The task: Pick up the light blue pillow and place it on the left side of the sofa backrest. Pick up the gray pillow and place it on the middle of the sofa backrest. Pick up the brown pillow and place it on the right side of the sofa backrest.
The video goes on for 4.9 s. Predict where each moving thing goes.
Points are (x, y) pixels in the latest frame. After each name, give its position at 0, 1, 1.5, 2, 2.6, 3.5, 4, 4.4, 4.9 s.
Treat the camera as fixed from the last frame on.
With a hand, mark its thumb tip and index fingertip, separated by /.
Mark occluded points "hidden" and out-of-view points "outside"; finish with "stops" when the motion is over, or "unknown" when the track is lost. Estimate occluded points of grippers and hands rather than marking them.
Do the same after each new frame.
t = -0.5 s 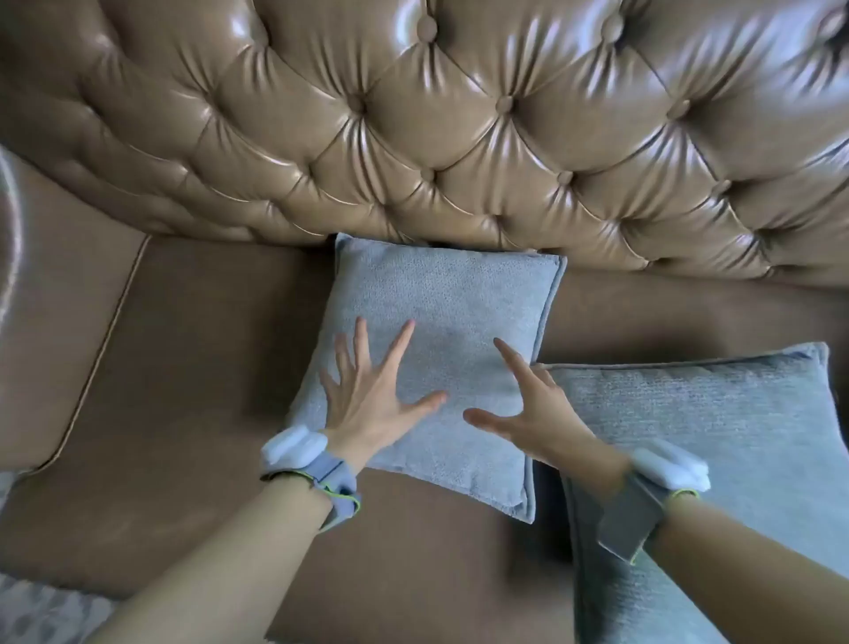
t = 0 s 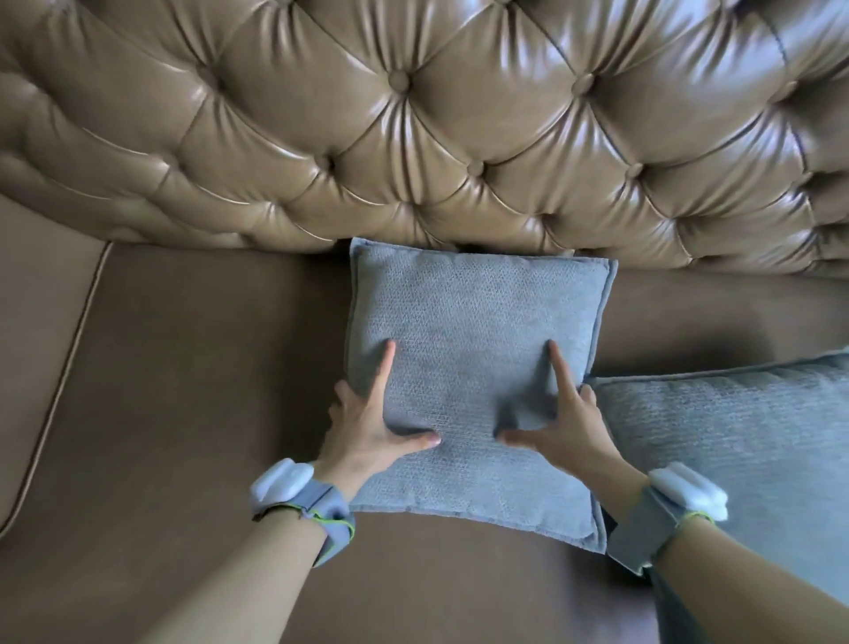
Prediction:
light blue pillow: (475, 385) (407, 258) (397, 287) stops
gray pillow: (756, 485) (756, 485) (756, 485) (756, 485) (780, 521) (743, 279) (741, 292) stops
left hand: (447, 443)/(388, 339) (365, 370)/(300, 295) (527, 472)/(483, 391) outside/(729, 457) (815, 587)/(708, 457) (707, 392)/(721, 294) (775, 443)/(787, 374) outside outside
right hand: (494, 441)/(552, 337) (484, 376)/(480, 290) (580, 413)/(599, 333) outside outside (824, 413)/outside outside outside outside

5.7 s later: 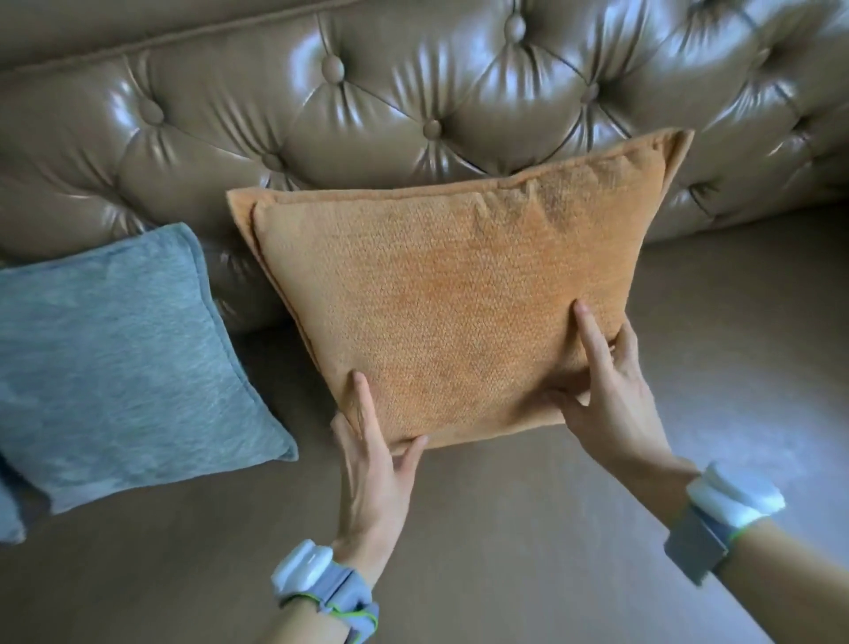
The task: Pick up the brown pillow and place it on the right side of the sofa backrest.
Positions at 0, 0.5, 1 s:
brown pillow: (464, 299) (446, 279) (448, 281)
left hand: (428, 437)/(354, 373) (431, 411)/(369, 353) (400, 429)/(372, 343)
right hand: (549, 396)/(580, 298) (562, 351)/(538, 270) (538, 365)/(538, 273)

